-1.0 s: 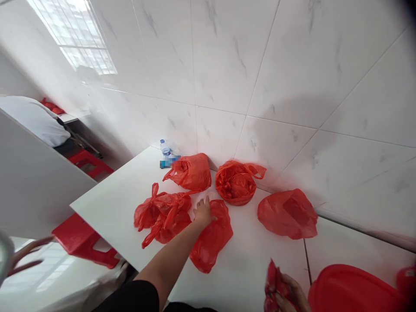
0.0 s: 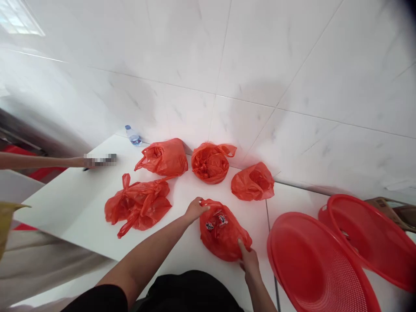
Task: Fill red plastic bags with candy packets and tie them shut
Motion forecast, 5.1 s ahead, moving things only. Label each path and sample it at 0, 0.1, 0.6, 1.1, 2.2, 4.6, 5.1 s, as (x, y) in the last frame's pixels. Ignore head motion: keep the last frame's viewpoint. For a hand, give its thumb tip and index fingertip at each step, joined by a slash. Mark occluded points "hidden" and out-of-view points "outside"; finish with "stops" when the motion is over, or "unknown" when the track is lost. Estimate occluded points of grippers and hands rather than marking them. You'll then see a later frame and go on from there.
red plastic bag: (223, 231) (226, 229) (239, 228) (231, 264) (233, 245) (162, 202) (162, 202)
handful of dark red candy packets: (216, 223) (219, 223) (221, 212) hidden hidden hidden hidden
red plastic bag of spare bags: (253, 182) (253, 182) (253, 182) (253, 182) (253, 182) hidden (253, 204)
left hand: (210, 207)/(206, 201) (214, 203)/(213, 202) (214, 206)/(215, 208) (229, 229)/(236, 234) (229, 227)/(230, 228) (202, 249)/(203, 217) (245, 224)/(253, 201)
right hand: (241, 239)/(246, 241) (247, 239)/(247, 242) (284, 239)/(285, 244) (243, 227)/(237, 229) (239, 228)/(233, 220) unknown

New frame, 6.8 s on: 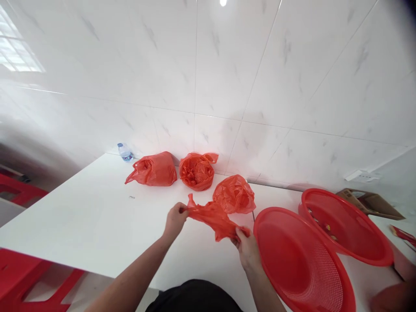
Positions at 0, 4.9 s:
red plastic bag: (214, 218) (227, 234)
left hand: (190, 214)/(190, 214) (218, 221)/(223, 219)
right hand: (234, 225)/(234, 229) (226, 224)/(225, 226)

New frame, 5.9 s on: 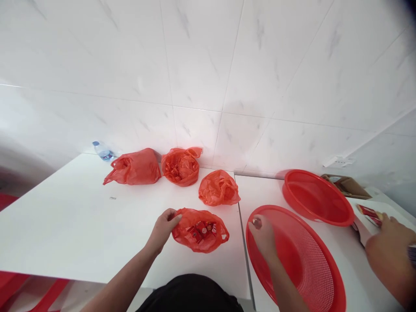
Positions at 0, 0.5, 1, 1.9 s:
red plastic bag: (200, 231) (198, 228) (185, 224) (191, 247)
left hand: (183, 214)/(179, 219) (181, 210)/(179, 215) (166, 208)/(167, 210) (187, 223)/(196, 223)

